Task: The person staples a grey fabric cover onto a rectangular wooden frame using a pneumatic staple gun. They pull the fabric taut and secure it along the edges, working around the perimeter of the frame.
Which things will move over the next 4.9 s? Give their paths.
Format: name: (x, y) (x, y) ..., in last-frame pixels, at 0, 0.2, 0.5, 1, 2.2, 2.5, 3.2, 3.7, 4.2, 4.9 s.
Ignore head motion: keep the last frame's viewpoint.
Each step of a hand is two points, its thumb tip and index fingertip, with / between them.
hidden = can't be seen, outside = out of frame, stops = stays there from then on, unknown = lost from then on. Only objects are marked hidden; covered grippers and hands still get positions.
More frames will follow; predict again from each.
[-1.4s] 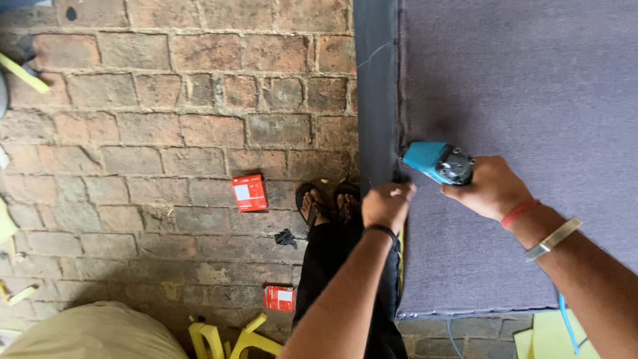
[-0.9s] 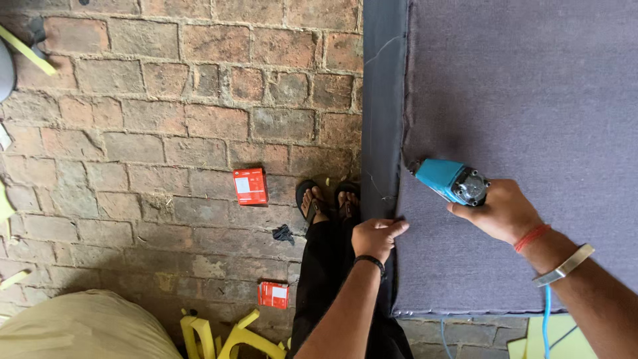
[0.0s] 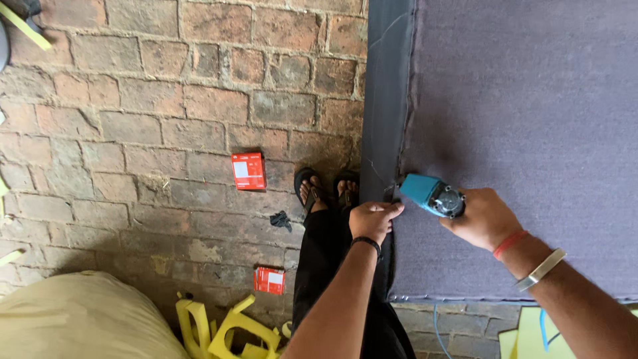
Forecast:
blue pneumatic staple gun: (432, 195) (438, 201) (455, 201) (454, 208) (431, 224) (434, 222) (434, 215) (430, 215) (431, 220) (426, 247)
left hand: (401, 205)/(394, 209) (401, 208)/(385, 206) (401, 209)/(387, 190) (398, 209)/(391, 196) (397, 216)/(377, 217) (410, 253)/(398, 249) (398, 229)/(393, 232) (407, 259)/(391, 253) (393, 246)/(386, 249) (398, 260)/(378, 256)
right hand: (442, 219)/(446, 213) (440, 224)/(450, 222) (446, 228)/(459, 225) (443, 233)/(459, 233) (442, 246)/(445, 236) (439, 244)/(445, 237) (440, 242)/(450, 232) (436, 243)/(445, 233) (439, 243)/(448, 231) (438, 266)/(447, 255)

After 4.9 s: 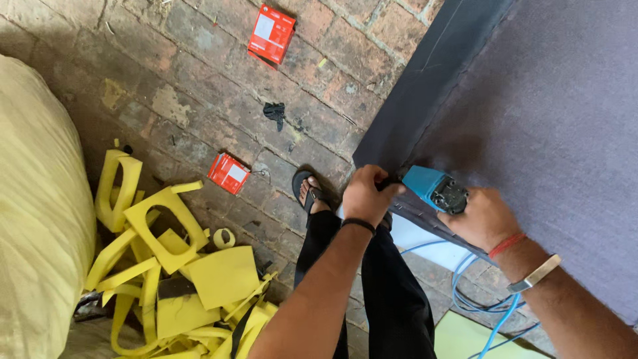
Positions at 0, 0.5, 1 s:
blue pneumatic staple gun: (435, 189) (430, 200) (425, 204)
left hand: (401, 190)/(381, 179) (391, 189)/(380, 186) (336, 212)/(338, 207)
right hand: (439, 211)/(451, 205) (435, 220)/(445, 210) (431, 227)/(440, 216)

